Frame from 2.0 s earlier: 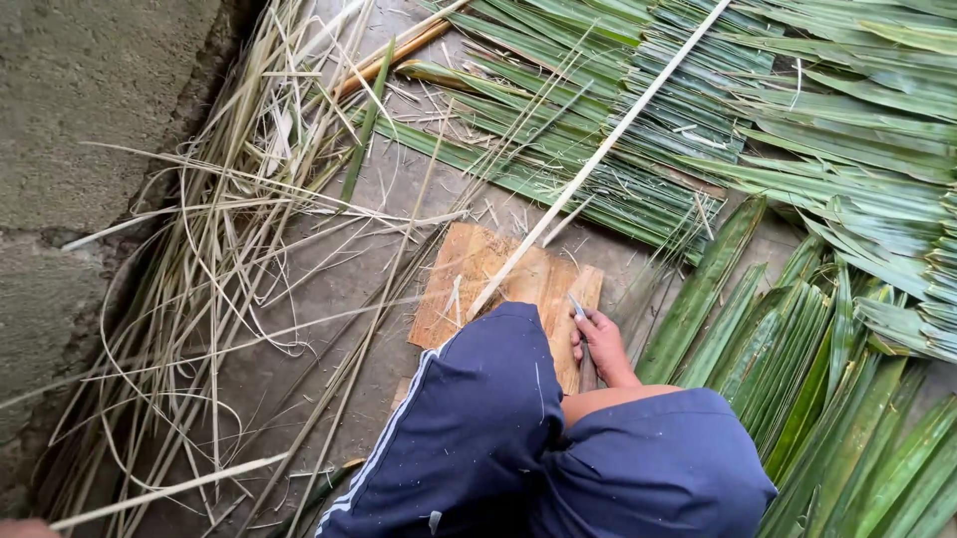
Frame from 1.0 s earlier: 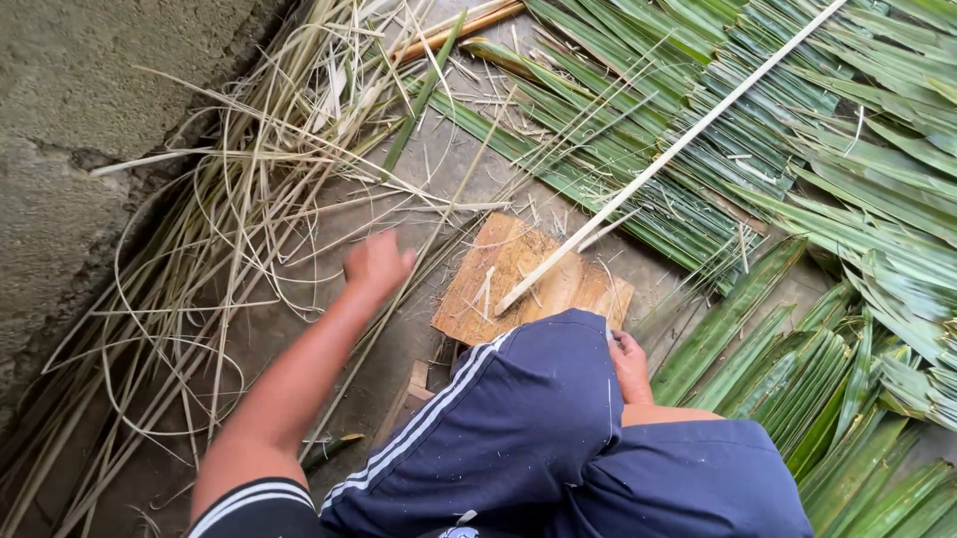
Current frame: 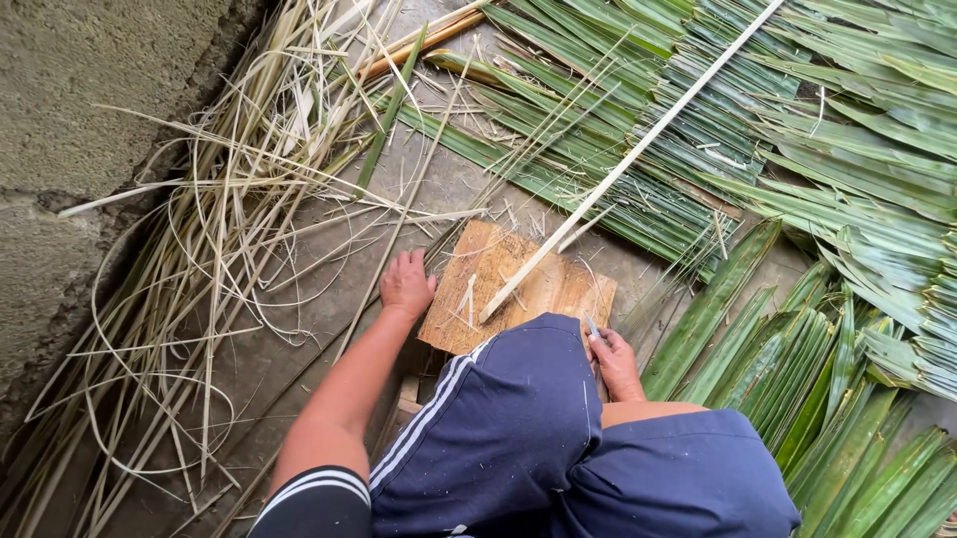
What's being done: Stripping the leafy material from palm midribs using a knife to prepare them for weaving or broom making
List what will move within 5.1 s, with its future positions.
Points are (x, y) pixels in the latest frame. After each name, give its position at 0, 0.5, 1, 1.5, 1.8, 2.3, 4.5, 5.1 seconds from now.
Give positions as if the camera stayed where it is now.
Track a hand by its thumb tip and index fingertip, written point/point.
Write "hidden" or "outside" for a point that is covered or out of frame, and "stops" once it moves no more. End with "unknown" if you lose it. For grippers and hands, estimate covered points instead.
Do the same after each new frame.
wooden-handled knife: (595, 335) (596, 337) (598, 336) (650, 331) (670, 280) (649, 247) (654, 259) (620, 280)
thin green midrib strip: hidden hidden (393, 292) (540, 254) (586, 244) (542, 206) (561, 275) (586, 247)
left hand: (430, 277)/(420, 256) (415, 270)/(412, 261) (416, 267)/(411, 256) (484, 299)/(493, 293) (493, 320)/(505, 316) (502, 243)/(510, 248) (212, 480)/(212, 481) (571, 249)/(580, 264)
right hand: (594, 338)/(594, 331) (593, 336)/(591, 330) (596, 338)/(595, 333) (647, 296)/(637, 280) (664, 234)/(651, 208) (630, 203)/(614, 178) (647, 218)/(640, 217) (612, 247)/(605, 233)

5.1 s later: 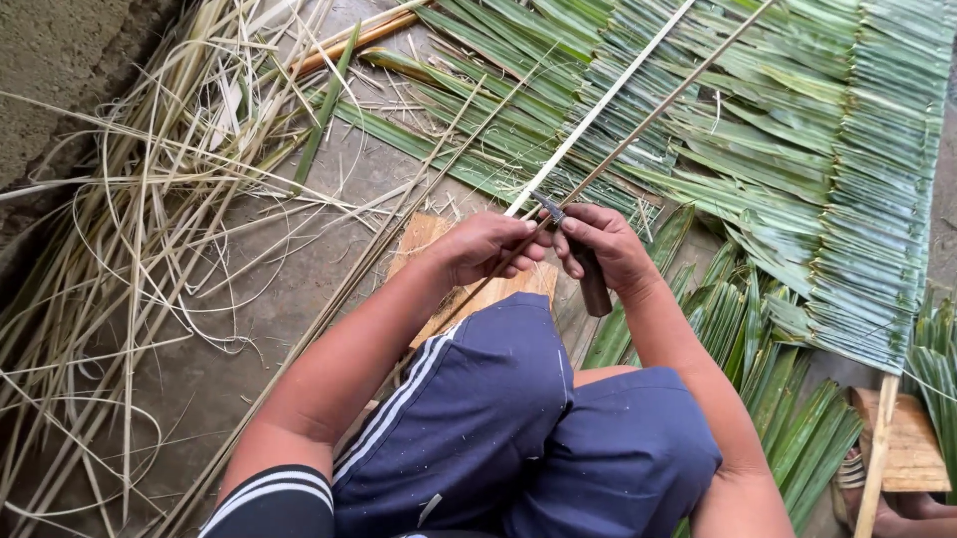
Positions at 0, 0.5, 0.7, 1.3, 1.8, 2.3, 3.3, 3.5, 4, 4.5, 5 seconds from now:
wooden-handled knife: (579, 254) (566, 274) (559, 284) (507, 291) (495, 299) (495, 277) (492, 277) (489, 276) (494, 274) (505, 273) (547, 201)
thin green midrib strip: (546, 223) (513, 213) (503, 240) (459, 269) (439, 279) (447, 260) (443, 256) (445, 257) (446, 248) (458, 246) (442, 252)
left hand: (532, 225)/(541, 240) (516, 236)/(521, 235) (507, 259)/(518, 256) (496, 294)/(499, 289) (476, 302)/(480, 305) (482, 282)/(482, 288) (469, 271)/(468, 279) (473, 273)/(473, 282) (475, 274)/(472, 270) (483, 266)/(478, 271) (480, 267)/(482, 267)
right hand: (570, 222)/(563, 209) (544, 241)/(525, 225) (534, 260)/(520, 256) (503, 301)/(517, 313) (503, 303)/(515, 318) (504, 279)/(513, 295) (501, 277)/(509, 297) (498, 278)/(508, 296) (499, 270)/(509, 292) (501, 274)/(513, 290) (519, 207)/(533, 200)

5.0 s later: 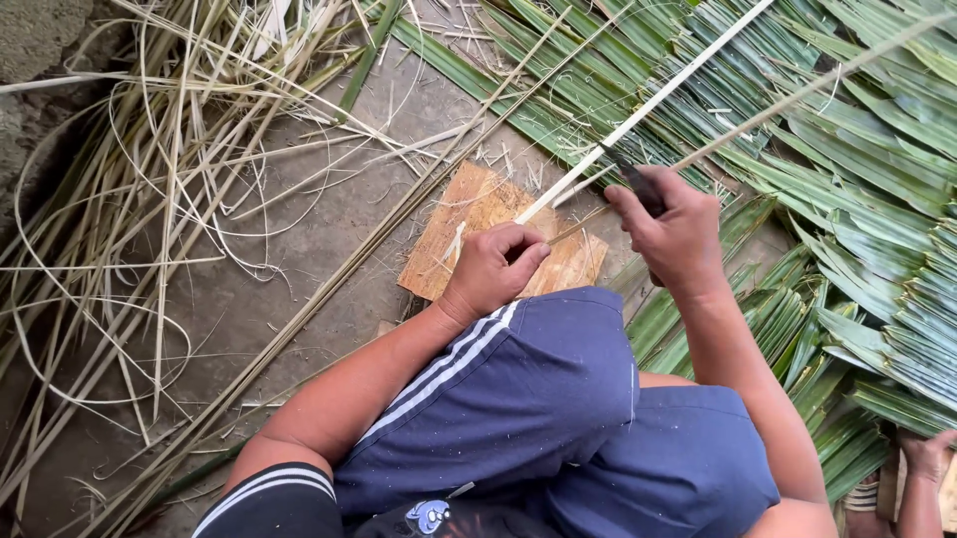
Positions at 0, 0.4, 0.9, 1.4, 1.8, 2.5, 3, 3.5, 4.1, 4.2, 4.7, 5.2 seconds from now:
wooden-handled knife: (637, 187) (627, 201) (625, 218) (628, 235) (646, 220) (653, 291) (632, 322) (614, 325) (725, 309) (794, 286) (860, 272) (929, 381)
long pale palm midrib: (636, 118) (636, 118) (636, 118) (636, 118) (636, 118) (636, 118) (636, 118) (885, 93) outside hidden hidden outside
thin green midrib strip: (556, 238) (547, 243) (494, 217) stops
short tan strip offcut: hidden (668, 191) (647, 190) (672, 158) (690, 156) hidden hidden hidden hidden hidden hidden hidden
left hand: (543, 249)/(544, 249) (547, 251)/(550, 250) (513, 256)/(519, 248) (589, 205)/(567, 159) (605, 276)/(614, 285) (351, 175)/(334, 169) (360, 235)/(354, 234) (554, 225)/(549, 202) (646, 228)/(631, 200) (678, 244)/(667, 196) (890, 283)/(861, 244) (854, 128)/(852, 158)
right hand: (603, 189)/(619, 183) (614, 194)/(618, 216) (615, 226)/(622, 217) (611, 244)/(614, 239) (622, 208)/(626, 199) (662, 271)/(651, 265) (629, 310)/(624, 306) (615, 314)/(608, 312) (726, 289)/(726, 291) (796, 266)/(792, 267) (882, 250)/(871, 252) (918, 362)/(900, 345)

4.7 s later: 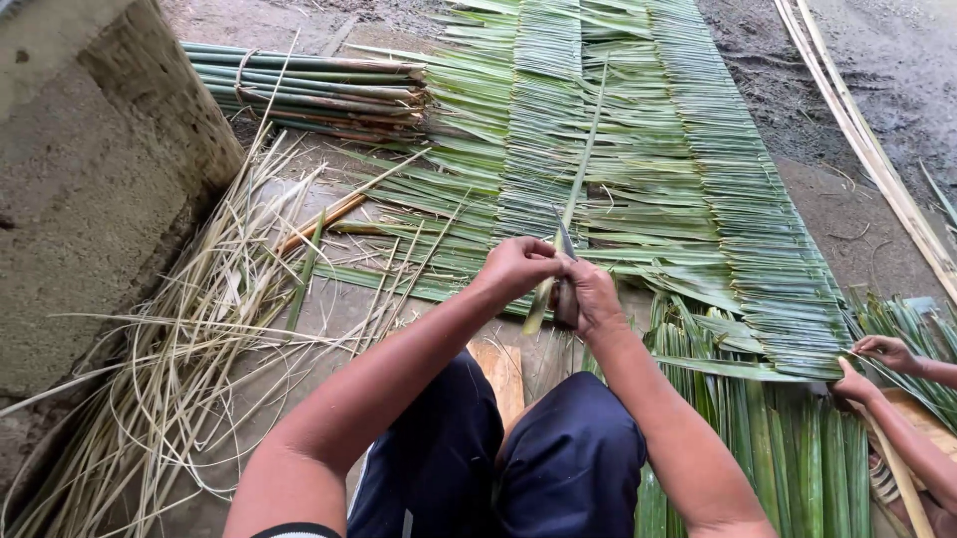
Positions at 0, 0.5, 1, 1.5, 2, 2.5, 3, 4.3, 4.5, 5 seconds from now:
wooden-handled knife: (567, 272) (582, 304) (583, 251) (549, 227) (543, 242) (540, 257) (536, 262) (533, 303) (530, 327) (536, 331)
long pale palm midrib: (576, 191) (557, 215) (561, 218) (553, 235) (551, 248) (549, 222) (542, 214) (531, 208) (530, 209) (533, 216)
left hand: (570, 269)/(557, 259) (550, 206)/(564, 219) (551, 195)/(564, 207) (541, 198)/(554, 206) (543, 196)/(555, 206) (542, 179)/(567, 206) (539, 205)/(548, 210) (530, 202)/(541, 208) stops
right hand: (562, 256)/(567, 260) (563, 297)/(563, 295) (587, 236)/(571, 270) (556, 230)/(566, 257) (561, 251)/(565, 280) (558, 263)/(567, 301) (555, 273)/(566, 303) (548, 302)/(558, 334) (544, 322)/(552, 362) (549, 320)/(565, 358)

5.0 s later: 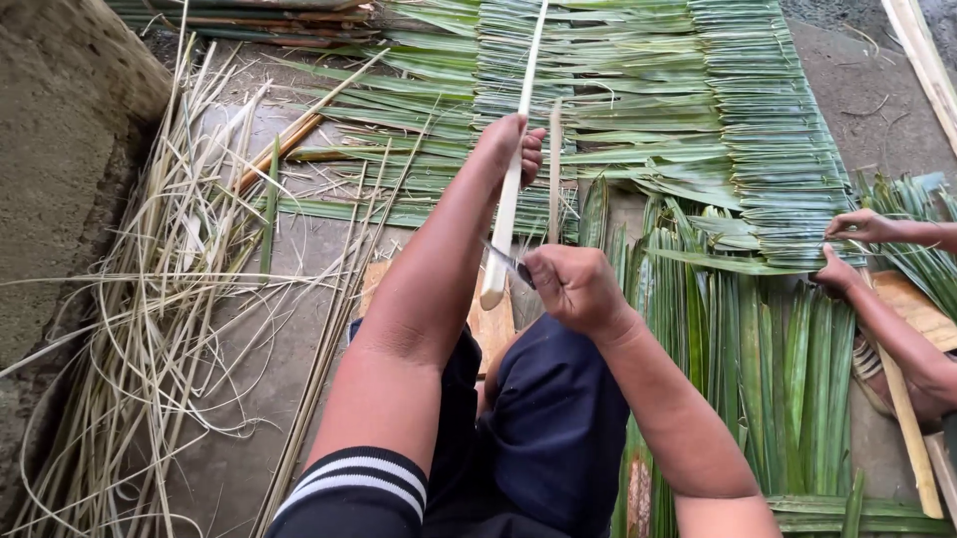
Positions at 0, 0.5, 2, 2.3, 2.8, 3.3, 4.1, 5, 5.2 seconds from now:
wooden-handled knife: (517, 267) (508, 237) (532, 258) (518, 263) (571, 230) (466, 165) (508, 226) (557, 267) (548, 253)
long pale palm midrib: (520, 134) (529, 143) (471, 175) (471, 175) (471, 175) (471, 175) (490, 131) (482, 130) (536, 117)
short pale midrib shaving: (555, 172) (555, 172) (510, 276) (502, 275) (593, 212) (511, 142) (233, 230) stops
left hand: (517, 117)/(528, 132) (526, 115)/(550, 134) (436, 185)/(444, 203) (421, 260)/(425, 267) (418, 159)/(424, 145) (437, 153)/(449, 166) (431, 237)/(439, 240) (413, 264)/(415, 266) (469, 237)/(469, 244)
right hand: (530, 254)/(552, 295) (520, 228)/(540, 256) (531, 267)/(540, 265) (521, 272)/(524, 265) (556, 229)/(557, 220) (446, 180)/(436, 148) (490, 205)/(481, 214) (551, 250)/(544, 253) (531, 223)/(529, 218)

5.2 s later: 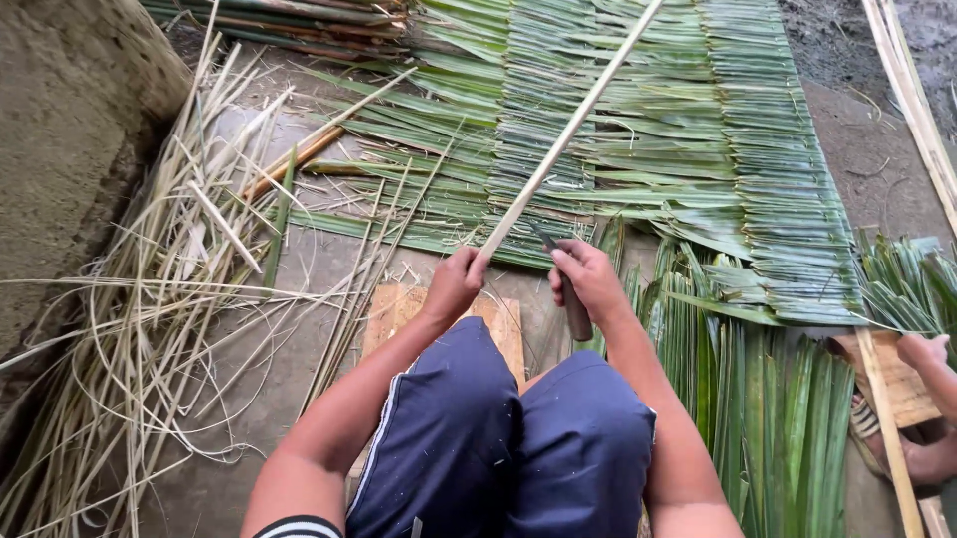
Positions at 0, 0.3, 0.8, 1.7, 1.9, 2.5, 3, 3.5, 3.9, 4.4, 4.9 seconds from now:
wooden-handled knife: (568, 287) (542, 283) (526, 285) (550, 250) (555, 243) (569, 231) (527, 257) (502, 272) (518, 257) (570, 219) (544, 246)
long pale palm midrib: (565, 138) (579, 156) (554, 181) (560, 182) (554, 189) (549, 206) (555, 189) (535, 178) (524, 191) (538, 205) (528, 191)
left hand: (487, 260)/(485, 266) (488, 284)/(485, 293) (469, 293)/(466, 300) (446, 301)/(442, 308) (427, 318)/(420, 325) (330, 394)/(335, 398) (410, 336)/(411, 331) (450, 303)/(449, 318) (417, 329)/(412, 343) (377, 389)/(370, 403) (410, 326)/(406, 341)
right hand: (555, 254)/(552, 247) (528, 262)/(525, 256) (505, 259)/(500, 254) (535, 219)/(535, 215) (545, 214)/(548, 213) (564, 201)/(560, 204) (522, 221)/(527, 225) (487, 243)/(490, 245) (502, 228)/(505, 224) (568, 187)/(561, 188) (526, 212)/(527, 204)

